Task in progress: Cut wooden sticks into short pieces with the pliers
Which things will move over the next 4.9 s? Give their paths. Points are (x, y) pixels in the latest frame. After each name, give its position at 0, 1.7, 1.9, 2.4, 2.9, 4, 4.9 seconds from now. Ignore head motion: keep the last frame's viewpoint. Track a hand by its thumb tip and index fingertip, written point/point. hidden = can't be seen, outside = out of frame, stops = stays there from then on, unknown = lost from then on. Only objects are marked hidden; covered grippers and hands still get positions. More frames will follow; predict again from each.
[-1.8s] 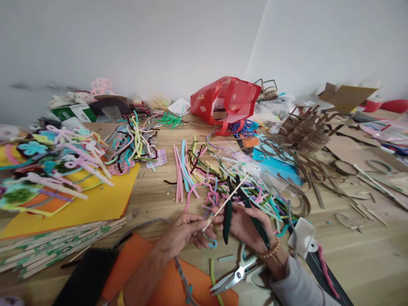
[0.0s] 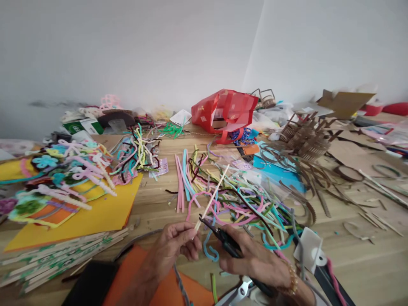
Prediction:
black-handled pliers: (226, 241) (218, 256) (215, 251) (205, 251) (204, 249) (232, 221) (237, 222)
long wooden stick: (213, 196) (215, 211) (210, 210) (205, 213) (204, 215) (209, 210) (211, 214)
left hand: (200, 232)/(199, 240) (198, 242)/(194, 256) (194, 242)/(192, 254) (185, 233)/(189, 240) (178, 238)/(187, 240) (202, 216)/(202, 223) (207, 218)/(204, 227)
right hand: (222, 268)/(215, 243) (213, 279)/(207, 266) (212, 276)/(205, 265) (190, 256)/(198, 262) (191, 254)/(198, 261) (226, 226)/(227, 232) (230, 223)/(223, 226)

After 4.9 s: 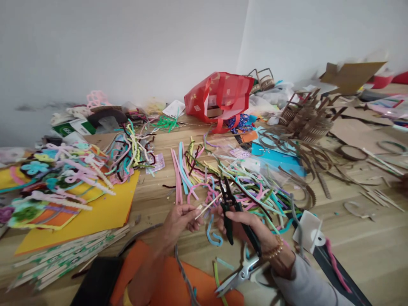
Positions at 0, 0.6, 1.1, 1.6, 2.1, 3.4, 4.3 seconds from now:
black-handled pliers: (234, 212) (234, 210) (232, 209) (233, 212) (226, 230) (224, 235) hidden
long wooden stick: (208, 207) (208, 219) (208, 219) (205, 206) (204, 191) (220, 202) (227, 204)
short wooden measuring piece: (198, 209) (201, 228) (201, 228) (195, 218) (191, 208) (202, 218) hidden
left hand: (204, 211)/(202, 219) (205, 222)/(208, 230) (206, 223)/(207, 232) (200, 219)/(201, 226) (195, 211)/(196, 217) (205, 221)/(207, 231) (204, 226)/(212, 230)
right hand: (226, 215)/(220, 217) (227, 212)/(218, 209) (226, 211)/(216, 208) (225, 215)/(219, 211) (215, 233)/(209, 228) (212, 247)/(206, 235) unknown

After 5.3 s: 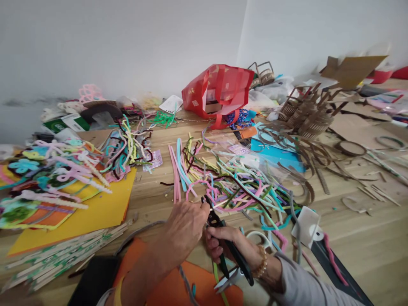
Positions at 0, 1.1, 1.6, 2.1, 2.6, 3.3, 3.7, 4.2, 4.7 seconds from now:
black-handled pliers: (220, 232) (227, 220) (227, 218) (227, 218) (227, 216) (238, 207) (237, 206) (235, 206) (231, 220)
long wooden stick: (220, 204) (201, 192) (201, 193) (204, 189) (207, 196) (211, 210) (212, 211) (211, 212) (195, 195)
short wooden measuring piece: hidden hidden hidden hidden hidden (206, 224) (206, 224) (206, 224) (190, 211)
left hand: (198, 215)/(204, 222) (194, 193)/(195, 197) (191, 206)/(191, 212) (202, 190)/(204, 195) (204, 194)/(204, 201) (211, 222)/(213, 233) (210, 223)/(215, 232) (211, 226)/(214, 235) (196, 213)/(198, 221)
right hand: (209, 231)/(211, 241) (218, 220)/(219, 228) (218, 218)/(220, 225) (218, 217)/(218, 225) (218, 217)/(219, 226) (233, 205)/(219, 204) (232, 205)/(222, 207) (233, 206)/(222, 206) (221, 226)/(214, 216)

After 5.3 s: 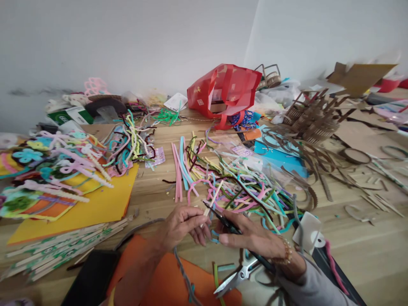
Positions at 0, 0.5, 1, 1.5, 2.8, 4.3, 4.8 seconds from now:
black-handled pliers: (232, 229) (231, 228) (231, 230) (229, 236) (216, 244) (218, 248) (217, 243)
long wooden stick: (215, 199) (220, 205) (220, 206) (221, 207) hidden hidden hidden
left hand: (210, 218)/(209, 232) (215, 222)/(214, 237) (216, 223)/(212, 240) (210, 225)/(203, 247) (189, 232)/(200, 230) (190, 244)/(202, 238) (190, 230)/(201, 226)
right hand: (219, 240)/(210, 219) (219, 240)/(209, 224) (218, 242)/(210, 225) (215, 249)/(209, 232) (204, 236)/(204, 252) (205, 243)/(208, 263) (206, 233)/(207, 250)

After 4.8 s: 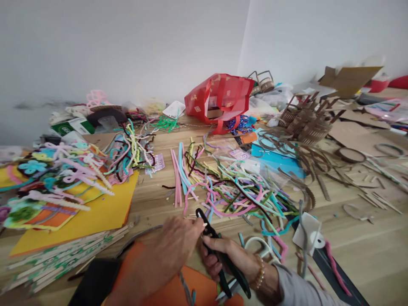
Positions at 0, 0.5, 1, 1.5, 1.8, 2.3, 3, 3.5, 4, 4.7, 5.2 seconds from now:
black-handled pliers: (217, 247) (217, 247) (215, 245) (216, 247) (223, 229) (226, 220) (223, 225) (224, 228) (221, 248) (219, 258) (218, 259)
long wooden stick: hidden hidden hidden (170, 194) (192, 223) (203, 228) (201, 233) (198, 227) (192, 227) (200, 230) (204, 238)
short wooden measuring piece: hidden (154, 174) (159, 184) (165, 196) (187, 225) (198, 234) (197, 238) (192, 235) (186, 233) (192, 241) (196, 245)
left hand: (189, 235)/(201, 231) (155, 178)/(154, 180) (154, 172)/(152, 174) (172, 198)/(168, 205) (195, 234)/(196, 237) (201, 237)/(209, 248) (201, 242)/(208, 253) (196, 243)/(198, 255) (188, 244)/(190, 258) (194, 253)/(196, 264) (199, 253)/(201, 270)
right hand: (205, 237)/(207, 254) (205, 243)/(206, 257) (205, 245)/(205, 260) (208, 244)/(205, 258) (220, 227)/(211, 236) (223, 218)/(210, 222) (223, 223)/(211, 228) (225, 219)/(212, 229) (213, 253)/(215, 258) (206, 269)/(198, 259) (205, 269)/(202, 266)

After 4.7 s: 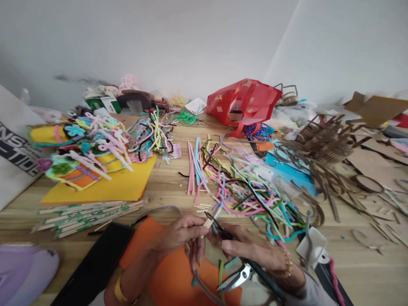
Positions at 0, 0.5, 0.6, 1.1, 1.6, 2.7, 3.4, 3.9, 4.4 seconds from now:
black-handled pliers: (232, 241) (231, 242) (231, 243) (232, 242) (231, 242) (232, 247) (227, 243) (226, 231) (227, 232)
long wooden stick: (215, 214) (218, 222) (218, 222) (219, 222) (218, 222) (218, 224) hidden hidden hidden
short wooden measuring piece: (207, 223) (210, 227) (210, 227) (211, 227) (210, 228) (210, 230) (216, 226) hidden hidden
left hand: (210, 231)/(207, 244) (214, 233)/(212, 250) (214, 233)/(211, 249) (213, 232)/(211, 249) (214, 235)/(212, 252) (215, 238)/(211, 253) (199, 235)/(210, 239) (204, 218)/(211, 217) (209, 215)/(216, 213)
right hand: (222, 247)/(210, 239) (219, 247)/(213, 246) (219, 246)/(213, 247) (220, 246)/(214, 247) (219, 246)/(214, 247) (217, 257)/(216, 248) (214, 242)/(206, 234) (216, 219)/(213, 234) (219, 214)/(213, 233)

